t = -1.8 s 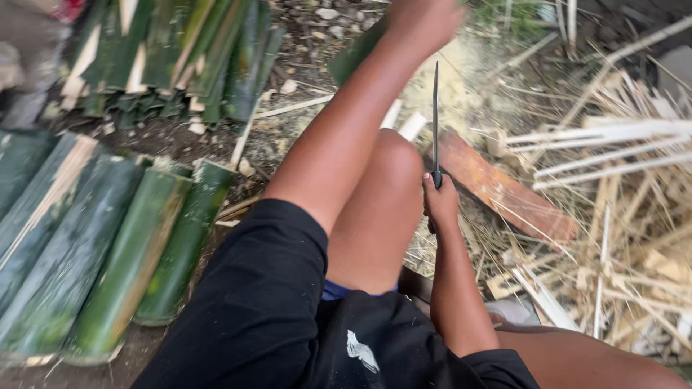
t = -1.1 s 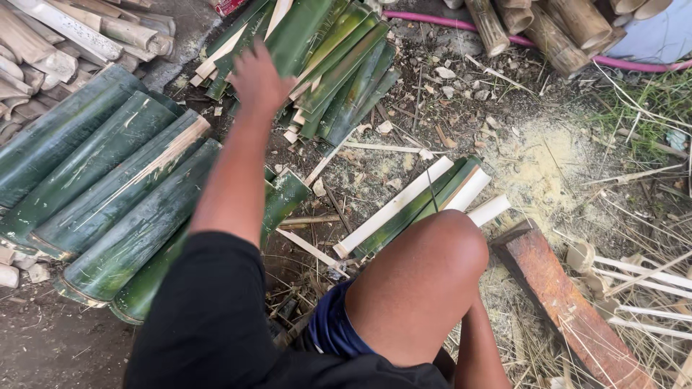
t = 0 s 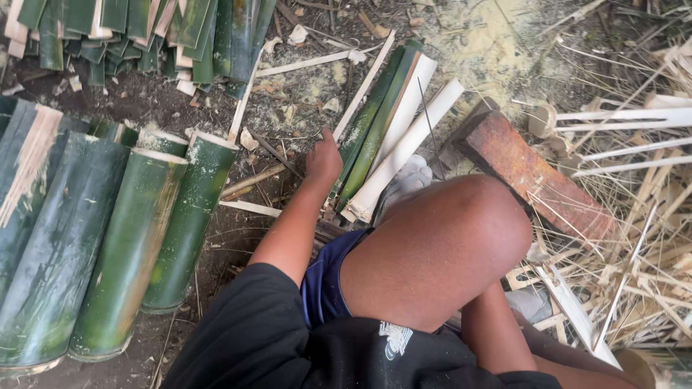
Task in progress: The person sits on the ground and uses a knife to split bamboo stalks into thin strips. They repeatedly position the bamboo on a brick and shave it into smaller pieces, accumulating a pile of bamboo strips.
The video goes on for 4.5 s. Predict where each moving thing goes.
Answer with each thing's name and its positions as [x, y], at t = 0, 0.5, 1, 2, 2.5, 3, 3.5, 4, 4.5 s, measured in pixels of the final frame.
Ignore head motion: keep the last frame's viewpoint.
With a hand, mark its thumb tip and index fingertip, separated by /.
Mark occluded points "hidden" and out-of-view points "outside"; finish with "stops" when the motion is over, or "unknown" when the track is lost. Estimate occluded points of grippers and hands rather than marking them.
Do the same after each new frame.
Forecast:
long knife with dark handle: [431, 132] [538, 169] [642, 223] outside outside outside outside outside outside
green bamboo slat: [353, 106] [577, 149] outside [686, 279] [687, 283] outside outside outside outside
left hand: [332, 152]/[325, 134] [459, 133]/[475, 114] outside [609, 268]/[681, 257] [606, 274]/[680, 264] [601, 272]/[675, 262] [641, 283]/outside [643, 272]/outside [575, 217]/[607, 174]
right hand: [449, 226]/[453, 218] [504, 215]/[511, 216] [580, 260]/[576, 261] [638, 356]/[669, 332] [644, 369]/[666, 343] [638, 365]/[661, 339] [667, 371]/outside [675, 336]/outside [667, 295]/[684, 276]

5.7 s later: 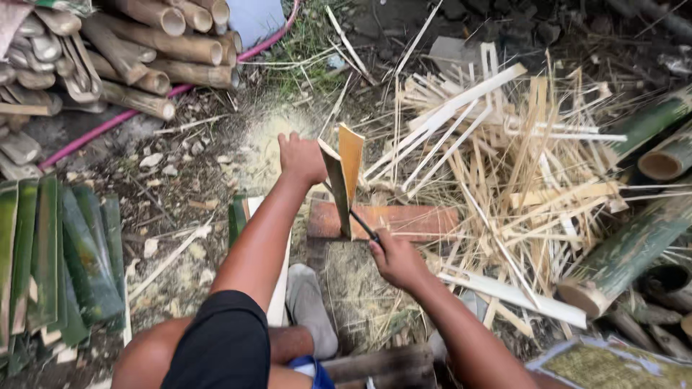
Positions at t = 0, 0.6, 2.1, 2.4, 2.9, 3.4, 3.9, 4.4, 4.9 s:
long knife with dark handle: [353, 214] [319, 239] [365, 213] [360, 185] [344, 178] [355, 185] [360, 170] [367, 191] [365, 213]
green bamboo slat: [338, 189] [226, 211] [359, 184] [379, 176] [376, 164] [378, 171] [387, 190] [395, 173] [372, 190]
pale inner bamboo strip: [351, 168] [241, 189] hidden hidden hidden hidden hidden hidden hidden
left hand: [335, 146]/[324, 142] [284, 182]/[283, 182] [339, 167]/[338, 168] [368, 165]/[361, 164] [353, 164]/[346, 164] [361, 161]/[357, 161] [401, 164]/[391, 170] [383, 167]/[374, 168] [347, 159]/[341, 166]
right hand: [372, 233]/[378, 231] [345, 252]/[356, 253] [373, 250]/[379, 253] [374, 247]/[379, 244] [369, 241]/[377, 234] [372, 248]/[380, 243] [374, 251]/[380, 240] [380, 252]/[391, 249] [381, 263]/[391, 260]

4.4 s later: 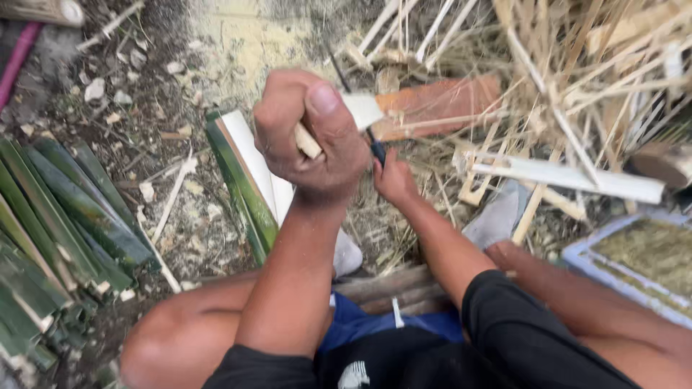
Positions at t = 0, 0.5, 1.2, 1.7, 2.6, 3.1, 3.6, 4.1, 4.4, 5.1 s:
long knife with dark handle: [348, 92] [352, 118] [443, 107] [555, 99] [369, 159] [340, 137] [348, 144] [368, 143] [332, 119] [314, 117]
green bamboo slat: [348, 117] [322, 145] [343, 67] [256, 172] [265, 162] [282, 170] [262, 157] [273, 141] [268, 132] [236, 124]
pale inner bamboo strip: hidden hidden [438, 45] [612, 15] [665, 65] stops
left hand: [324, 114]/[312, 114] [265, 107]/[263, 116] [359, 41]/outside [155, 161]/[184, 141] [194, 161]/[213, 153] [233, 150]/[250, 158] [219, 152]/[222, 138] [251, 147]/[247, 153] [255, 125]/[238, 141] [256, 104]/[215, 116]
right hand: [375, 166]/[388, 159] [380, 176]/[391, 168] [433, 160]/[441, 164] [493, 153]/[502, 147] [374, 188]/[379, 200] [376, 216]/[378, 224] [371, 195]/[378, 204] [376, 172]/[378, 187] [369, 202]/[369, 207] [356, 204]/[357, 206]

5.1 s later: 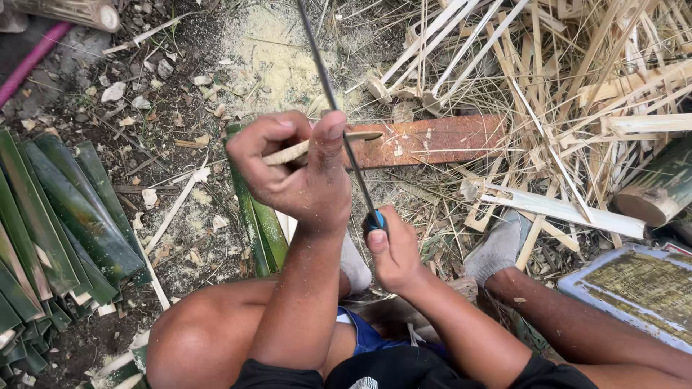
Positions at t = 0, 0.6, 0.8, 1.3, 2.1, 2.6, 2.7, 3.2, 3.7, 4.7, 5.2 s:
long knife with dark handle: [346, 140] [387, 161] [391, 166] [396, 176] [416, 215] [455, 188] [420, 182] [350, 191] [361, 164] [354, 147] [347, 141]
green bamboo slat: [308, 146] [337, 147] [342, 156] [357, 181] [371, 150] [328, 153] [312, 163] [306, 188] [301, 188] [288, 168] [282, 158]
left hand: [334, 130]/[285, 136] [329, 132]/[290, 140] [338, 141]/[301, 141] [323, 172]/[314, 153] [394, 160]/[382, 146] [325, 138]/[333, 120] [262, 136]/[271, 119] [242, 173]/[259, 155] [259, 163]/[295, 157] [308, 171]/[277, 155] [308, 146]/[269, 148]
right hand: [382, 229]/[377, 230] [394, 197]/[396, 204] [398, 200]/[401, 205] [407, 205]/[410, 212] [449, 234]/[451, 248] [461, 222]/[465, 223] [436, 223]/[444, 220] [372, 239]/[375, 235] [394, 245]/[395, 248] [383, 226]/[382, 232] [375, 224]/[371, 224]

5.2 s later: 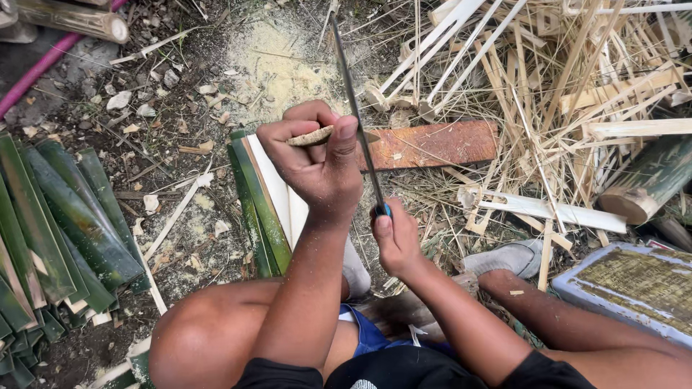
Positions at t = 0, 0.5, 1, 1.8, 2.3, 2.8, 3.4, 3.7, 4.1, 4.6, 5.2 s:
long knife with dark handle: [362, 138] [392, 176] [370, 196] [286, 208] [315, 186] [345, 177] [402, 186] [416, 203] [435, 183] [424, 225] [429, 232]
green bamboo slat: [322, 135] [343, 106] [309, 57] outside hidden hidden hidden hidden hidden hidden hidden
green bamboo slat: [249, 207] [249, 207] [249, 207] [249, 207] [214, 222] [221, 214] [295, 133] [357, 109] [372, 169] [405, 235] [408, 235]
left hand: [348, 124]/[310, 127] [375, 104]/[348, 104] [313, 70]/[294, 60] [63, 304]/outside [254, 246]/[238, 240] [240, 243]/[235, 240] [297, 117]/[288, 92] [340, 79]/[350, 65] [380, 176]/[371, 147] [411, 232]/[414, 207] [411, 232]/[417, 212]
right hand: [387, 216]/[382, 219] [399, 204]/[398, 217] [382, 217]/[382, 230] [336, 253]/[345, 260] [370, 241]/[379, 248] [397, 236]/[403, 242] [405, 216]/[413, 221] [421, 218]/[426, 225] [439, 233]/[445, 225] [432, 309]/[444, 280] [442, 326]/[452, 291]

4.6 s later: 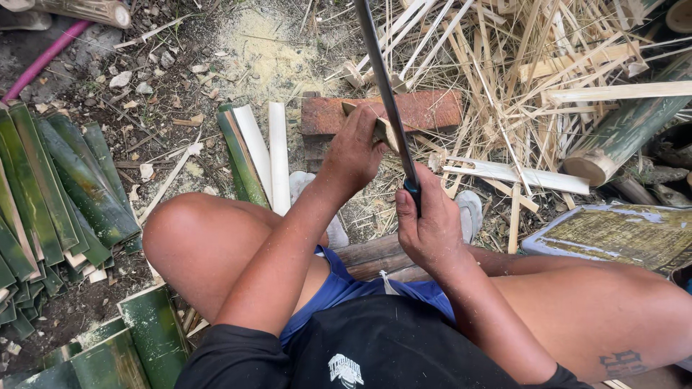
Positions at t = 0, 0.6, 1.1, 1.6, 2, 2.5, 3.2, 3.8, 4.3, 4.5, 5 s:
long knife with dark handle: [391, 110] [394, 113] [393, 116] [378, 70] [381, 51] [373, 112] [366, 128] [324, 64] [335, 84] [377, 131] [377, 129]
green bamboo slat: [376, 124] [379, 125] [381, 127] [384, 128] [385, 116] [369, 131] [373, 121] [348, 59] [358, 49] [355, 50] [360, 27]
left hand: [386, 143]/[386, 109] [387, 145]/[388, 114] [386, 143]/[389, 112] [381, 139]/[379, 114] [377, 133]/[373, 101] outside [340, 39]/[326, 51] [310, 38]/[301, 6] [325, 35]/[340, 30] [321, 15]/[338, 18] outside/[333, 2]
right hand: [401, 190]/[410, 161] [408, 197]/[416, 168] [406, 197]/[414, 168] [401, 188]/[411, 152] [403, 175]/[410, 143] [408, 186]/[410, 156] [388, 153]/[393, 145] [355, 143]/[362, 136] [363, 144]/[370, 138] [372, 139]/[375, 151] [375, 142]/[374, 152]

